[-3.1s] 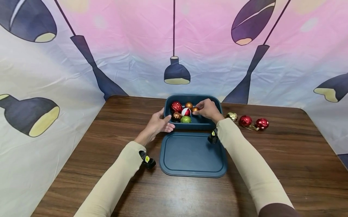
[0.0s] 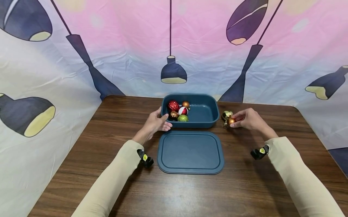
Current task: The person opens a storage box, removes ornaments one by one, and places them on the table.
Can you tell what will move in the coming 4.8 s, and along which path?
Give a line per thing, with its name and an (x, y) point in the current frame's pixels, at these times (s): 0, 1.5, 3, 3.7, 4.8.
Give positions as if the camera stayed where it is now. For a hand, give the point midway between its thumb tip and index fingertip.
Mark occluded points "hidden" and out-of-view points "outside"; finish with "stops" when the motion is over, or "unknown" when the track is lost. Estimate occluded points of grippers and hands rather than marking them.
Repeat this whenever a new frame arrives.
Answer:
green glitter ball ornament: (183, 119) (183, 119) (183, 119) (182, 119) (197, 111)
right hand: (227, 123) (221, 112) (181, 118) (179, 118) (195, 110)

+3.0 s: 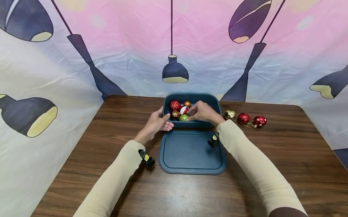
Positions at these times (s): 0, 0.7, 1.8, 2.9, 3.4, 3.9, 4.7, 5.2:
green glitter ball ornament: (184, 118) (183, 118) (199, 111) (233, 113) (243, 120) (245, 128) stops
right hand: (182, 117) (181, 118) (196, 109) (231, 111) (241, 118) (243, 126) (243, 129) (243, 121)

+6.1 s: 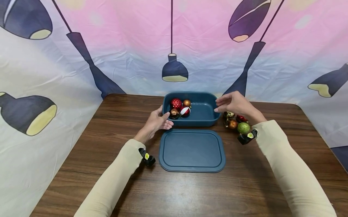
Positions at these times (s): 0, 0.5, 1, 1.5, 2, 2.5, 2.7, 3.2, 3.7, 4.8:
red and white ball ornament: (185, 112) (185, 112) (185, 112) (185, 111) (185, 111) (189, 109) (193, 108) (206, 105) (224, 106) (257, 123)
right hand: (211, 106) (193, 108) (183, 111) (180, 110) (180, 110) (184, 108) (188, 108) (203, 105) (220, 106) (253, 123)

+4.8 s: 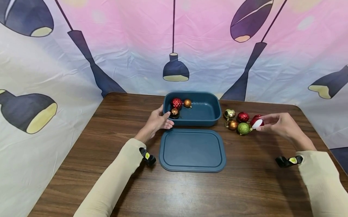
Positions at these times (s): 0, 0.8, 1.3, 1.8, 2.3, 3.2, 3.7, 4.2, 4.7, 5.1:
red and white ball ornament: (257, 124) (257, 132) stops
shiny bronze ball ornament: (175, 113) (175, 113) (175, 113) (175, 113) (175, 113) (175, 113) (174, 112) (174, 111) (178, 110) (185, 106)
right hand: (254, 124) (254, 132) (256, 129) (247, 115) (220, 101) (175, 111) (170, 111) (168, 112) (174, 110) (182, 106)

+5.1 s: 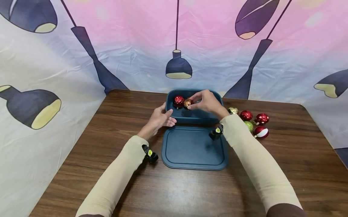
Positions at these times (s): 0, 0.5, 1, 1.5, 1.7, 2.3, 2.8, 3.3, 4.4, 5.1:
shiny bronze ball ornament: (188, 104) (199, 101) (218, 101) (231, 112) (231, 120) (232, 132) (231, 134) (234, 135) stops
right hand: (184, 104) (196, 101) (216, 101) (229, 113) (231, 120) (231, 132) (230, 134) (232, 122) (194, 102) (186, 101)

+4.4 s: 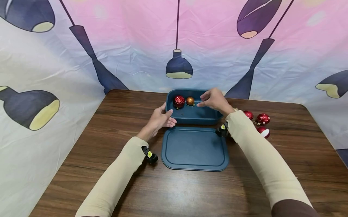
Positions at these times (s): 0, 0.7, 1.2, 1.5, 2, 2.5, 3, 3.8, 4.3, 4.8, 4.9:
small orange ball ornament: (190, 101) (190, 100) (191, 100) (192, 99) (195, 95) (205, 92) (219, 99) (248, 128) (247, 138) stops
right hand: (195, 102) (186, 101) (187, 101) (188, 99) (191, 96) (201, 93) (215, 99) (245, 129) (245, 139) stops

